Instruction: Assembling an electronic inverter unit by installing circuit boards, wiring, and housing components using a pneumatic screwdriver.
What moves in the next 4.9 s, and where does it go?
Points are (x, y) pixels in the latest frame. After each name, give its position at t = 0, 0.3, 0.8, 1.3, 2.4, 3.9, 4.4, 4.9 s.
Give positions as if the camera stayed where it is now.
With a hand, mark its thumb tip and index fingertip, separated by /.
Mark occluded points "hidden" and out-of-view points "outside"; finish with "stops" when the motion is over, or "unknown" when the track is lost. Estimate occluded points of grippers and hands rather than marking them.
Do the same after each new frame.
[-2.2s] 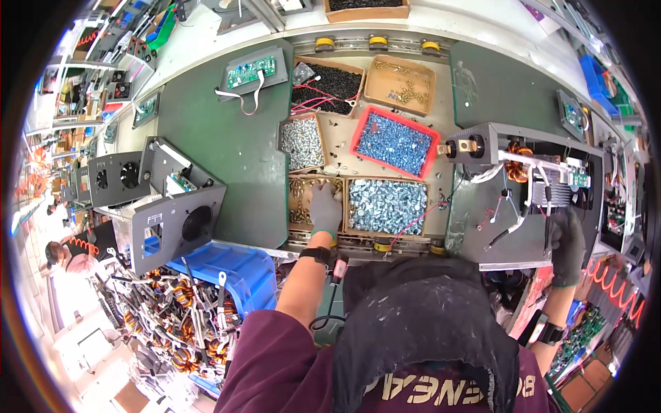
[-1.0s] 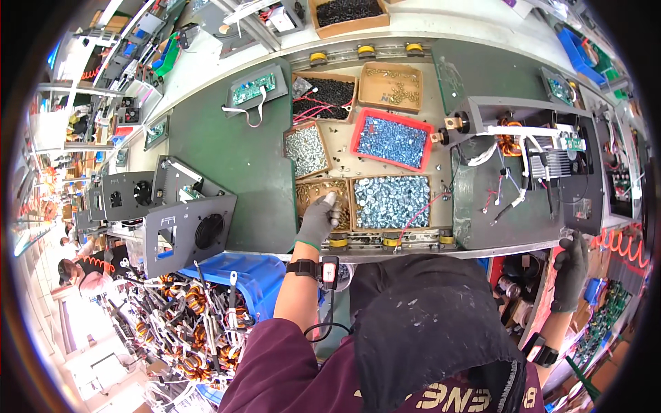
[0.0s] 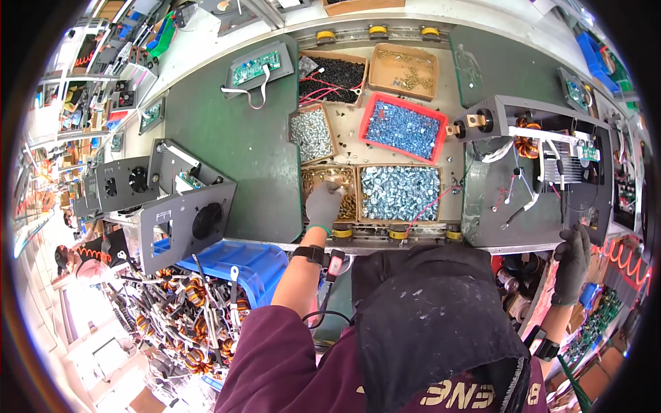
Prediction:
red pneumatic screwdriver: hidden hidden hidden (578, 271) (640, 229) (623, 168) stops
left hand: (341, 190)/(336, 189) (343, 192)/(334, 190) (370, 182)/(372, 183) (386, 174)/(374, 169) (574, 158)/(569, 173) (570, 139)/(573, 154) (500, 166)/(487, 159) (548, 140)/(540, 140)
right hand: (579, 233)/(575, 223) (580, 245)/(577, 234) (574, 274)/(573, 263) (565, 286)/(563, 281) unknown

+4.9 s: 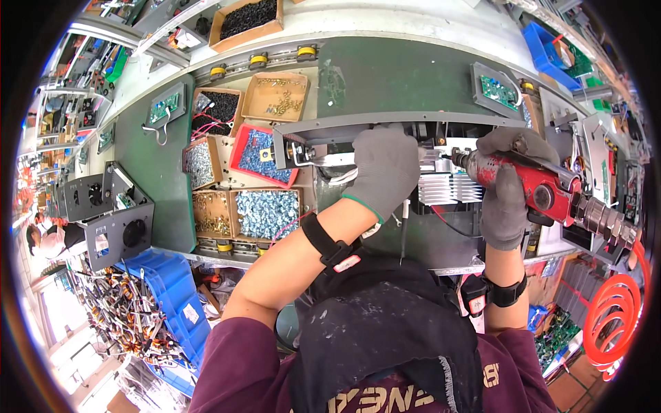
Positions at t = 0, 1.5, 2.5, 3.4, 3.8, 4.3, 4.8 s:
red pneumatic screwdriver: (525, 184) (533, 265) (505, 235) (522, 233) (555, 218) (546, 184) (539, 179)
black-sleeved coil lead: (404, 229) hidden (419, 220) (418, 222) (441, 181) (449, 176) (449, 173)
left hand: (412, 154)/(399, 156) (412, 186)/(422, 202) (406, 204)/(423, 195) (418, 215)/(421, 195) (435, 187)/(426, 180) (439, 196)/(433, 186) (437, 196)/(439, 185)
right hand: (498, 168)/(522, 138) (536, 292)/(565, 239) (524, 224)/(518, 205) (543, 221)/(538, 209) (553, 204)/(573, 184) (540, 174)/(551, 144) (514, 167)/(528, 149)

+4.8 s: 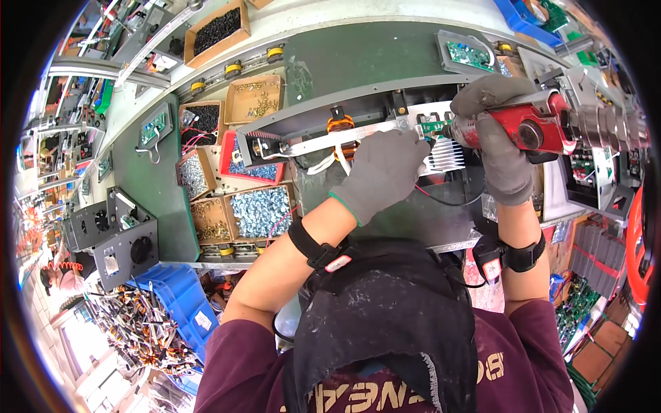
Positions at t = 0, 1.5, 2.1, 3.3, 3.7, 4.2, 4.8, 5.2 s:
red pneumatic screwdriver: (513, 126) (549, 296) (584, 232) (564, 170) (569, 153) (557, 134) (553, 127) (566, 125)
white coil lead with black end: hidden (366, 221) (451, 207) (460, 201) (466, 145) (460, 139) (468, 141) hidden
left hand: (415, 167)/(416, 155) (363, 234)/(368, 224) (433, 195)/(446, 189) (435, 189)/(450, 179) (453, 158)/(447, 153) (443, 159)/(444, 150) (447, 166)/(460, 145) (452, 180)/(458, 166)
right hand: (477, 116)/(487, 93) (559, 321)/(584, 267) (607, 233)/(609, 198) (572, 153)/(554, 137) (553, 136)/(562, 104) (536, 114)/(555, 88) (528, 103)/(542, 84) (545, 121)/(544, 97)

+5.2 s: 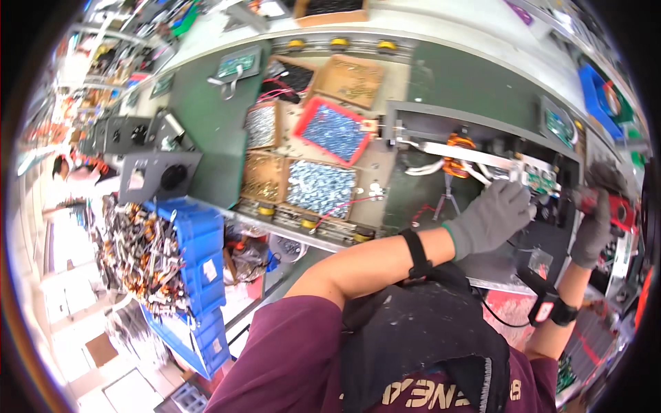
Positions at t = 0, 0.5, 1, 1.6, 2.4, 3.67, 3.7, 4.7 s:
red pneumatic screwdriver: (609, 209) (613, 208) (611, 221) (598, 237) (542, 332) (584, 299) stops
red wire with connector: (339, 205) (339, 205) (339, 205) (339, 205) (339, 205) (339, 205) (339, 205) (358, 192)
left hand: (518, 220)/(526, 210) (316, 152)/(314, 143) (354, 93)/(354, 96) (333, 131)/(338, 128) (445, 212)/(447, 235) (402, 211)/(416, 206) (408, 217)/(422, 214) (365, 201)/(370, 198)
right hand: (596, 200)/(601, 181) (608, 188)/(612, 178) (609, 206)/(612, 195) (609, 250)/(620, 205) (527, 356)/(571, 305) (597, 320)/(599, 284) (597, 320)/(600, 287) (602, 318)/(607, 284)

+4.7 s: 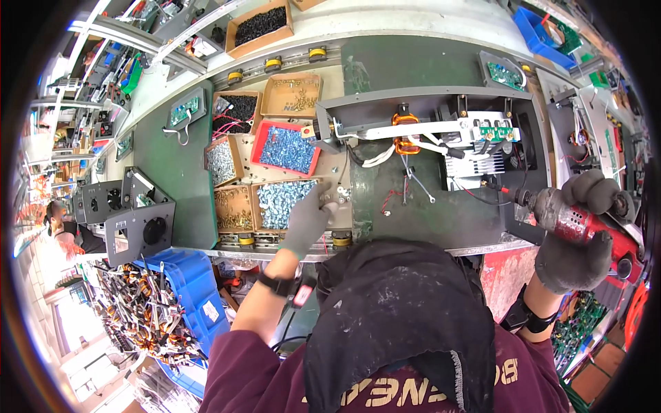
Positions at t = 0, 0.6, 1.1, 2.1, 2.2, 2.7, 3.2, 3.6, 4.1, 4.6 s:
red pneumatic screwdriver: (580, 227) (585, 200) (491, 116) (426, 101) (416, 103) (419, 105) (443, 106) (536, 261) hidden hidden
red wire with connector: (322, 198) (175, 179) (380, 196) (370, 146) (369, 146) (367, 145) (368, 146) (366, 165) stops
left hand: (330, 206)/(335, 201) (146, 191)/(157, 165) (391, 175)/(395, 175) (393, 160)/(386, 162) (393, 159)/(386, 162) (391, 159)/(387, 164) (388, 157)/(383, 159) (362, 188)/(357, 183) (446, 189)/(435, 181) (462, 183)/(463, 169)
right hand: (601, 242)/(596, 206) (609, 213)/(607, 168) (508, 113)/(494, 69) (388, 107)/(394, 69) (380, 110)/(386, 81) (383, 110)/(387, 86) (403, 122)/(412, 70) (508, 278)/(518, 256) (506, 287)/(518, 275) outside

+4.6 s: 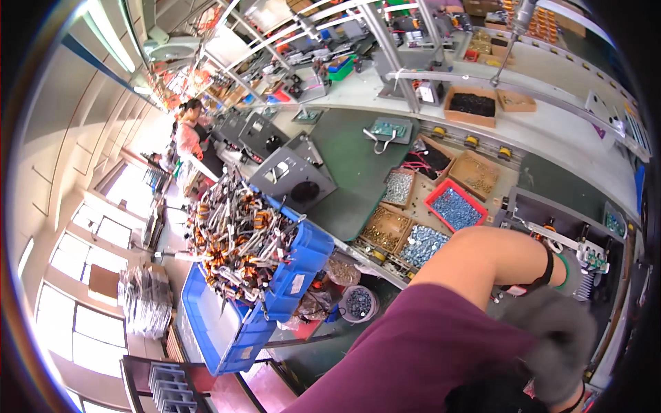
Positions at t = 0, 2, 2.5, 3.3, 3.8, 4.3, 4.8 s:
gray inverter chassis: (566, 243) (566, 243) (566, 243) (560, 251) stops
left hand: (561, 292)/(565, 284) (535, 282)/(532, 282) (525, 273)/(524, 272) (508, 228)/(506, 186) (511, 231)/(505, 191) stops

